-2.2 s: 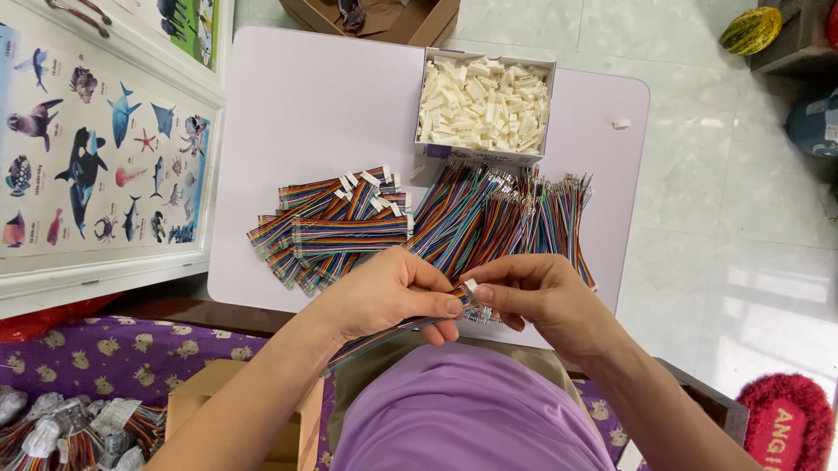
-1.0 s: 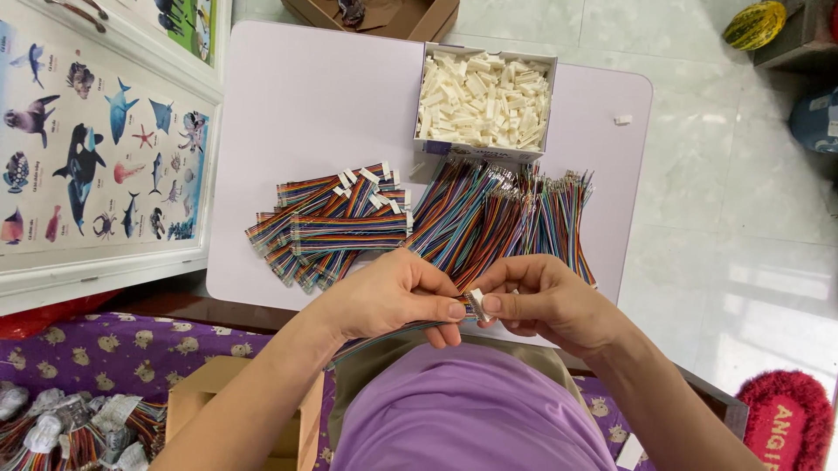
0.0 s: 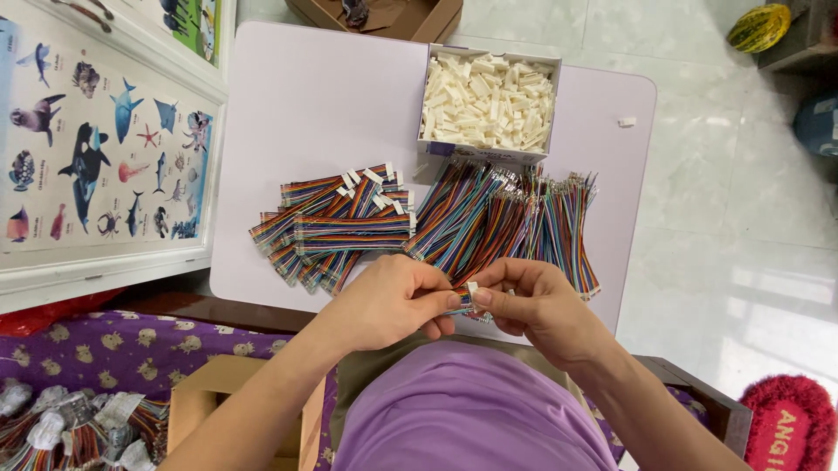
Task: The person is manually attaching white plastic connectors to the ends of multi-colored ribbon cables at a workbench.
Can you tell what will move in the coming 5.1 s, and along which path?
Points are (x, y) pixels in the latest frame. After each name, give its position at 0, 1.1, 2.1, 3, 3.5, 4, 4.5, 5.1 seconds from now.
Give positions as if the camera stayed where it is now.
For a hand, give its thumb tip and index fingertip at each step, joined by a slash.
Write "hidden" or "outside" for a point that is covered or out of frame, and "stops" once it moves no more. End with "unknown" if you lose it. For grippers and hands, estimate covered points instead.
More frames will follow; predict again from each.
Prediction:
rainbow ribbon cable: (456, 300) (437, 281) (328, 224) stops
white plastic connector: (473, 290) (462, 271) (412, 220) stops
rainbow ribbon cable: hidden hidden (451, 243) (423, 235) (431, 245) (427, 315) (431, 329) (424, 329)
left hand: (462, 300)/(460, 315) (455, 291)/(448, 308) (459, 317)/(477, 317) (457, 281)/(470, 277) (429, 235)/(450, 237) (447, 253)/(461, 256) (462, 275)/(472, 285) (461, 274)/(471, 283)
right hand: (480, 293)/(475, 291) (466, 273)/(465, 275) (465, 307)/(471, 331) (461, 301)/(453, 317) (453, 318)/(448, 329) (476, 272)/(457, 283) (472, 240)/(457, 265) (478, 242)/(459, 262)

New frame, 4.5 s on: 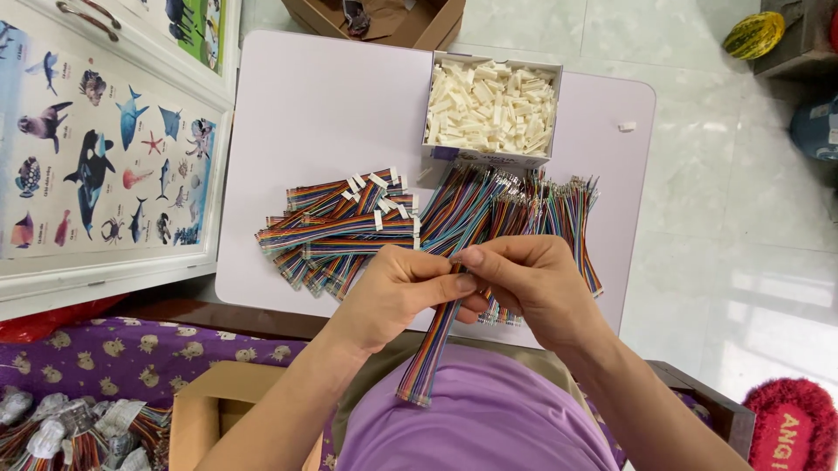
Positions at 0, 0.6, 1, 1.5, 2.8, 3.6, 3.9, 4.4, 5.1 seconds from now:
rainbow ribbon cable: (436, 332) (429, 332) (420, 320) (414, 348) (389, 332) (389, 331) (389, 330) (390, 333) (390, 325)
white plastic connector: hidden hidden hidden (476, 279) (469, 300) stops
left hand: (466, 279)/(476, 288) (465, 278)/(474, 287) (457, 271)/(467, 284) (461, 316)/(470, 322) (451, 315)/(451, 330) (455, 313)/(453, 327) (455, 310)/(452, 323) (460, 315)/(455, 326) (454, 311)/(458, 320)
right hand: (475, 245)/(461, 269) (481, 246)/(463, 266) (485, 247)/(467, 244) (489, 281)/(472, 274) (482, 299)/(462, 289) (484, 300)/(463, 290) (485, 299)/(465, 287) (480, 302)/(465, 291) (475, 305)/(462, 296)

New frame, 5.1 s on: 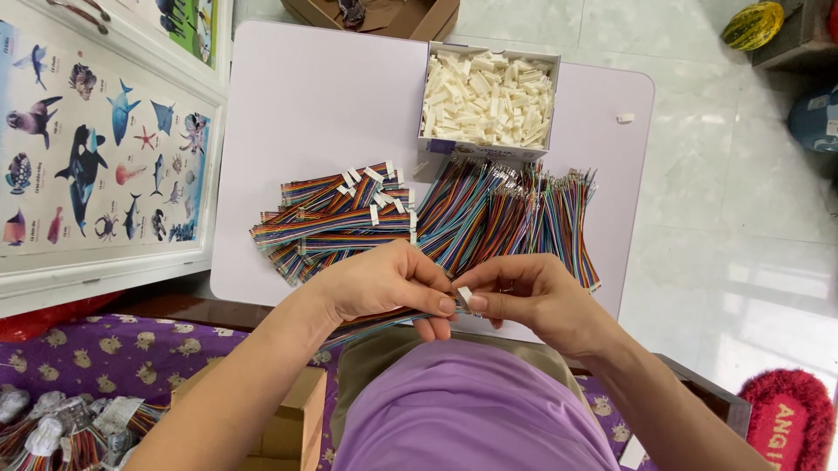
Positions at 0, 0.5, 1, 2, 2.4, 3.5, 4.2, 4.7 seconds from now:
rainbow ribbon cable: (386, 322) (392, 325) (398, 331) (427, 312) (417, 316) (431, 286) (372, 277) (373, 286)
white plastic connector: (466, 296) (468, 294) (467, 287) (466, 288) (465, 287) (462, 278) (463, 260) (460, 262)
left hand: (450, 307)/(454, 315) (455, 309)/(456, 314) (460, 308)/(459, 315) (455, 295)/(453, 309) (449, 290)/(453, 305) (447, 294)/(431, 306) (443, 281)/(438, 270) (446, 289)/(439, 279)
right hand: (471, 300)/(458, 291) (470, 300)/(458, 294) (469, 295)/(460, 289) (465, 295)/(460, 291) (468, 288)/(462, 285) (466, 285)/(457, 279) (472, 263)/(466, 257) (466, 263)/(460, 261)

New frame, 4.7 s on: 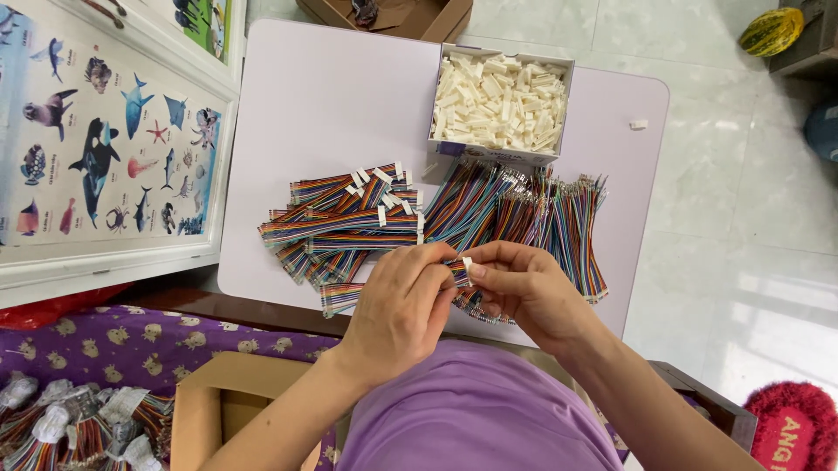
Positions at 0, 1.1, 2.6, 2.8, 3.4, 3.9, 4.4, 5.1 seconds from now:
bunch of ribbon cables with white connectors: (342, 224) (341, 215) (228, 396) (255, 405) (278, 401) stops
white plastic connector: (431, 171) (431, 171) (431, 171) (431, 171) (431, 171) (496, 124) hidden hidden
left hand: (452, 293)/(446, 283) (377, 228)/(368, 200) (258, 437)/(227, 413) (271, 449)/(236, 425) (259, 278)/(238, 264) (489, 155)/(479, 141) (493, 102)/(488, 96) (515, 212)/(489, 197)
right hand: (473, 267)/(468, 265) (462, 264)/(462, 240) (447, 244)/(448, 220) (437, 210)/(436, 187) (433, 215)/(439, 207) (452, 212)/(447, 201) (532, 113)/(531, 102) (507, 100)/(525, 93)

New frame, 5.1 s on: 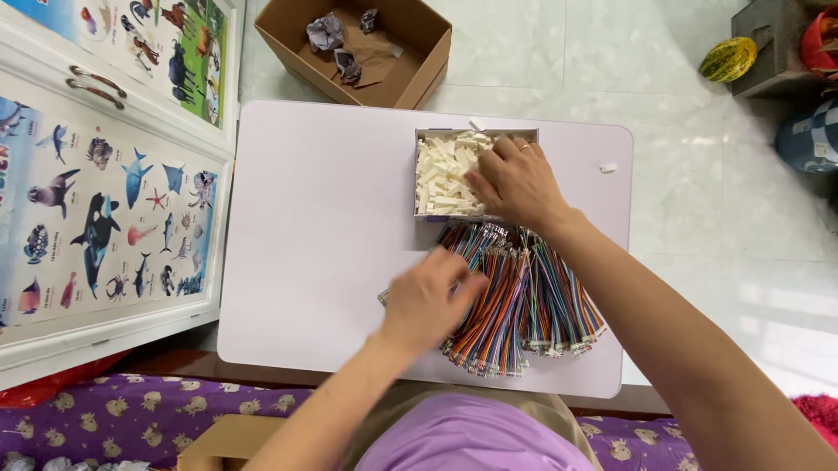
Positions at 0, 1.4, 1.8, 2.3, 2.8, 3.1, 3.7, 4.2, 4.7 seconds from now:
handful of white plastic connectors: hidden (527, 181) (525, 190) (511, 198) (497, 193) (495, 227) (491, 308) hidden hidden
rainbow ribbon cable: hidden hidden hidden hidden (424, 319) (436, 303) (419, 243) (432, 264) (429, 265)
left hand: (483, 287)/(458, 273) (558, 364)/(566, 331) (560, 359)/(550, 330) (533, 322)/(535, 305) (417, 353)/(430, 322) (429, 342)/(438, 313) (429, 285)/(433, 277) (448, 303)/(460, 298) (458, 317)/(468, 314)
right hand: (470, 177)/(487, 168) (522, 140)/(514, 150) (532, 145)/(521, 162) (505, 157)/(490, 161) (503, 131)/(492, 159) (500, 114)/(489, 142) (463, 261)/(456, 282) (454, 329)/(464, 346) (462, 332)/(461, 349)

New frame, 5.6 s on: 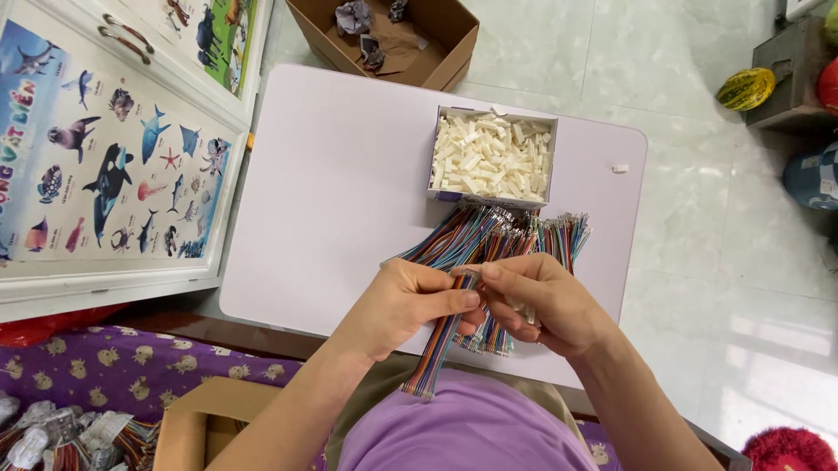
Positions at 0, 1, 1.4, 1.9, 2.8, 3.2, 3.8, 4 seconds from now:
handful of white plastic connectors: (525, 313) (504, 294) (494, 312) (506, 303) (514, 321) (512, 318) (495, 330) (510, 328)
rainbow ribbon cable: (443, 332) (418, 320) (422, 335) (401, 344) (393, 333) (396, 330) (398, 344) (398, 335)
white plastic connector: hidden hidden (465, 277) (462, 296) (468, 301) (472, 296) (465, 293) (463, 292)
left hand: (471, 293)/(478, 299) (443, 288)/(454, 294) (454, 304)/(464, 312) (452, 311)/(458, 318) (447, 312)/(445, 324) (447, 305)/(445, 317) (447, 303)/(454, 313) (444, 300)/(453, 308)
right hand: (495, 264)/(470, 290) (494, 266)/(482, 266) (471, 277)/(460, 271) (475, 302)/(462, 297) (480, 300)/(464, 293) (479, 290)/(461, 282) (464, 289)/(460, 310) (478, 290)/(459, 279)

